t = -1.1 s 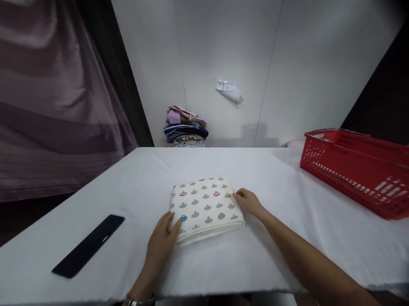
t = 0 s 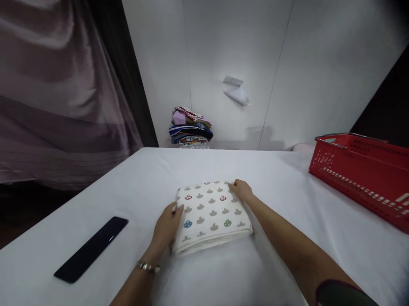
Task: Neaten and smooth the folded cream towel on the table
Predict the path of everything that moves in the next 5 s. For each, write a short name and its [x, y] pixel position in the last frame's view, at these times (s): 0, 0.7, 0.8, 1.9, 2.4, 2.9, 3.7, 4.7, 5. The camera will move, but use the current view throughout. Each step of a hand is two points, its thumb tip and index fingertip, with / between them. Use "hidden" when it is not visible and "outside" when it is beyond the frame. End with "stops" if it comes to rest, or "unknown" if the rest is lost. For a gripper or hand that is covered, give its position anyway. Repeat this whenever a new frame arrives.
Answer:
left hand: [182, 206]/[177, 203] [196, 201]/[189, 192] [196, 202]/[189, 193] [186, 231]/[177, 222] [184, 233]/[172, 217] [190, 226]/[183, 210] [199, 207]/[192, 196] [199, 208]/[193, 197] [198, 208]/[193, 200]
right hand: [230, 184]/[234, 188] [216, 193]/[221, 182] [216, 192]/[221, 182] [243, 213]/[247, 200] [242, 215]/[247, 199] [233, 219]/[234, 199] [216, 199]/[222, 187] [234, 181]/[234, 185] [230, 183]/[232, 183]

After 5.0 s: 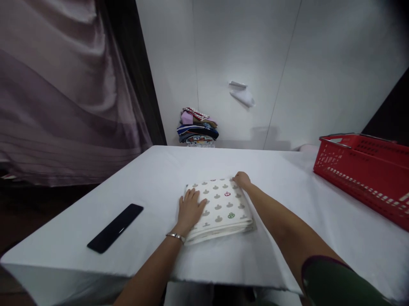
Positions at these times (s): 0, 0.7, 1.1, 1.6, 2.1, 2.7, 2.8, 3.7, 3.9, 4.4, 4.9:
folded cream towel with mushroom print: [217, 208] [218, 207] [218, 206] [216, 205] [216, 205] [216, 207] [217, 207] [218, 206] [219, 206] [223, 213] [222, 215]
left hand: [204, 200]/[200, 192] [205, 200]/[201, 192] [201, 198]/[197, 191] [195, 239]/[193, 224] [191, 233]/[195, 226] [178, 241]/[194, 226] [178, 242]/[195, 227] [193, 210]/[190, 214] [195, 214]/[192, 214] [195, 209]/[185, 201] [205, 209]/[200, 198]
right hand: [234, 179]/[236, 179] [227, 185]/[229, 179] [234, 191]/[232, 186] [257, 217]/[252, 210] [256, 219]/[248, 216] [256, 226]/[246, 218] [258, 228]/[246, 220] [241, 201]/[248, 195] [243, 201]/[252, 190] [248, 196]/[255, 190] [246, 197]/[252, 191]

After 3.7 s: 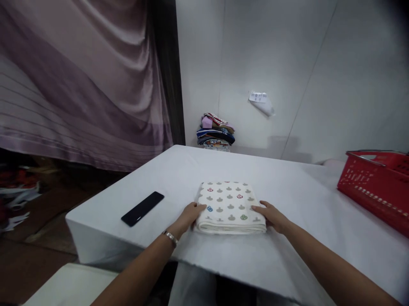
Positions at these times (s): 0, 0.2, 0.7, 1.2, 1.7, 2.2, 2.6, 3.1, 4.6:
folded cream towel with mushroom print: [229, 206] [230, 206] [234, 213] [232, 215] [231, 215] [231, 202] [232, 205] [234, 207] [259, 209]
left hand: [206, 205]/[202, 208] [208, 208]/[204, 209] [208, 204]/[199, 196] [216, 206]/[213, 196] [207, 197]/[198, 192] [211, 180]/[204, 173] [204, 187]/[202, 183] [210, 213]/[216, 215] [239, 196]/[232, 195]
right hand: [252, 205]/[260, 201] [254, 204]/[264, 196] [260, 201]/[267, 197] [257, 201]/[264, 198] [258, 200]/[265, 195] [258, 200]/[267, 193] [263, 195]/[265, 186] [248, 193]/[250, 189] [273, 198]/[277, 198]

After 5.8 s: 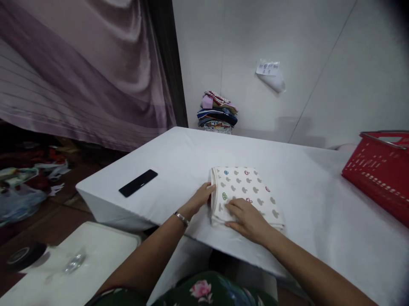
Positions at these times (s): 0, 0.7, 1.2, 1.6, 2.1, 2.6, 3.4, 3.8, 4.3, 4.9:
folded cream towel with mushroom print: [244, 196] [243, 198] [243, 197] [243, 198] [242, 197] [239, 198] [240, 199] [239, 199] [246, 196] [241, 182]
left hand: [217, 184]/[216, 185] [216, 202]/[222, 206] [218, 204]/[219, 203] [214, 189]/[213, 192] [220, 181]/[217, 185] [217, 180]/[218, 186] [217, 183]/[220, 186] [215, 178]/[214, 178] [222, 174]/[218, 168] [218, 173]/[219, 176]
right hand: [227, 224]/[225, 209] [230, 216]/[225, 214] [232, 219]/[226, 217] [230, 223]/[225, 219] [257, 195]/[256, 191] [222, 182]/[222, 186] [220, 187]/[222, 189] [230, 179]/[231, 180] [255, 176]/[265, 171] [228, 171]/[230, 177]

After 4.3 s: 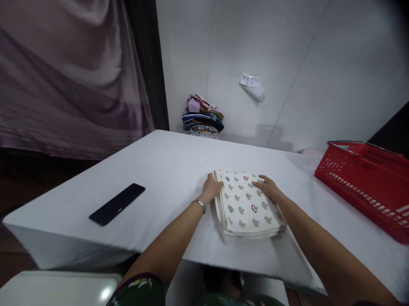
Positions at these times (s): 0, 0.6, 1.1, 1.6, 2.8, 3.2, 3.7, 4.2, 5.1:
folded cream towel with mushroom print: [246, 202] [241, 189] stops
left hand: [222, 183]/[216, 176] [217, 181]/[217, 184] [219, 185]/[218, 187] [220, 187]/[222, 191] [219, 182]/[219, 186] [220, 186]/[221, 189] stops
right hand: [253, 182]/[259, 176] [228, 179]/[229, 185] [225, 184]/[225, 187] [223, 184]/[225, 185] [225, 180]/[227, 185] [228, 182]/[228, 177] [223, 184]/[227, 184] [226, 187]/[226, 188] [225, 182]/[224, 183]

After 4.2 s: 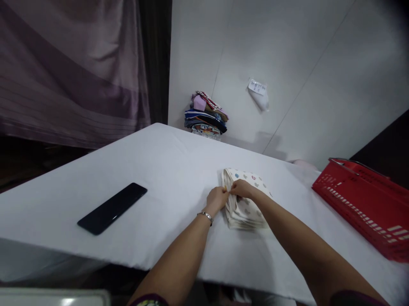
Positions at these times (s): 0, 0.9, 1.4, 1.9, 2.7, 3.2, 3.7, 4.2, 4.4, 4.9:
left hand: [228, 193]/[227, 196] [228, 194]/[228, 195] [228, 194]/[229, 198] [231, 193]/[228, 200] [231, 194]/[232, 199] [227, 190]/[225, 194] [227, 194]/[231, 197] [226, 192]/[227, 194] [223, 190]/[227, 190] [230, 184]/[234, 188]
right hand: [233, 194]/[233, 194] [233, 188]/[231, 189] [229, 187]/[235, 178] [233, 188]/[231, 188] [230, 189]/[234, 192] [234, 187]/[235, 190] [227, 186]/[232, 189] [233, 188]/[234, 187] unknown

